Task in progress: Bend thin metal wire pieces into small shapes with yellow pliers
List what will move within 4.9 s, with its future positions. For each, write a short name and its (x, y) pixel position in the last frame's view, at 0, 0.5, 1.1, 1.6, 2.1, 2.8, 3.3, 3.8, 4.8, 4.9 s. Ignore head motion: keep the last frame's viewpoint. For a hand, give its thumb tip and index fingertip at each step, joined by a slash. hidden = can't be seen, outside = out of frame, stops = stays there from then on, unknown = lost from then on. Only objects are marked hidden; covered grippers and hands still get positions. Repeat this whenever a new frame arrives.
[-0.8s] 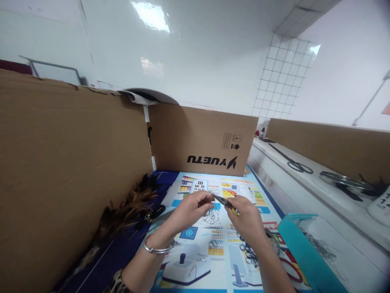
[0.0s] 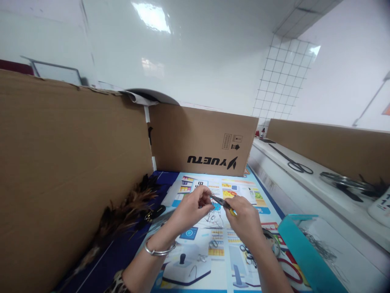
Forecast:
left hand: (211, 206)/(211, 197) (209, 202)/(211, 196) (210, 204)/(212, 196) (208, 202)/(210, 198) (209, 202)/(210, 202) stops

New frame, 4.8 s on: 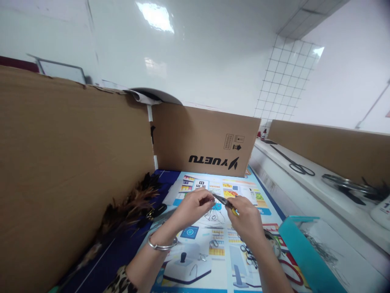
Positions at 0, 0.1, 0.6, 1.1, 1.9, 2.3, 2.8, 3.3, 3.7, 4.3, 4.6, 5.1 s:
yellow-handled pliers: (227, 203) (228, 204) (229, 203) (229, 203) (228, 204) (227, 204) (225, 232) (220, 242) (217, 242) (220, 242) stops
thin metal wire piece: (214, 198) (214, 198) (215, 197) (215, 197) (214, 198) (213, 198) (211, 226) (207, 235) (207, 239) (208, 236) stops
left hand: (213, 201)/(214, 205) (213, 200)/(214, 203) (213, 201)/(214, 202) (214, 200)/(216, 201) (212, 199)/(213, 202) (212, 199)/(213, 203) (209, 228)/(210, 233) (205, 232)/(208, 236) (205, 239)/(209, 241) (206, 236)/(209, 238) stops
right hand: (230, 206)/(226, 202) (231, 206)/(227, 202) (232, 206)/(228, 201) (231, 206)/(227, 201) (231, 207)/(227, 203) (230, 206)/(226, 202) (230, 234)/(226, 231) (224, 245)/(221, 238) (224, 245)/(219, 237) (223, 246)/(221, 240) stops

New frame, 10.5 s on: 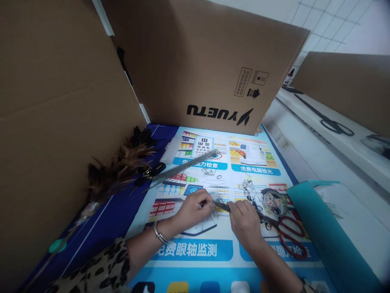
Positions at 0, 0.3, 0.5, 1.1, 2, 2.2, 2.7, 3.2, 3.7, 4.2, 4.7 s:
right hand: (232, 209)/(229, 203) (231, 210)/(228, 203) (232, 210)/(229, 203) (232, 210)/(229, 204) (229, 211)/(226, 205) (230, 212)/(227, 206) (232, 211)/(229, 205) (230, 212)/(227, 207) (229, 212)/(226, 207) stops

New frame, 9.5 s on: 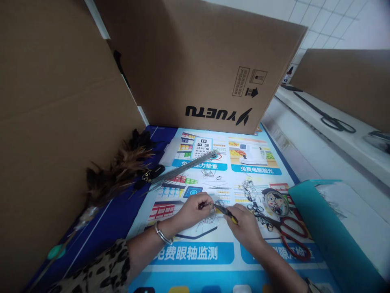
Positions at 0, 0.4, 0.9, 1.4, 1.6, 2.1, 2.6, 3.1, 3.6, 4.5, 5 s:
left hand: (212, 206)/(212, 210) (210, 206)/(211, 210) (209, 207)/(212, 211) (212, 208)/(215, 209) (216, 212)/(220, 205) (216, 209)/(216, 206) stops
right hand: (229, 215)/(226, 211) (230, 214)/(227, 209) (233, 213)/(230, 207) (233, 214)/(229, 208) (231, 214)/(228, 210) (229, 215)/(227, 215) (229, 216)/(227, 215) (228, 216)/(229, 221) (227, 217)/(227, 220) (229, 214)/(227, 209) (231, 212)/(228, 206)

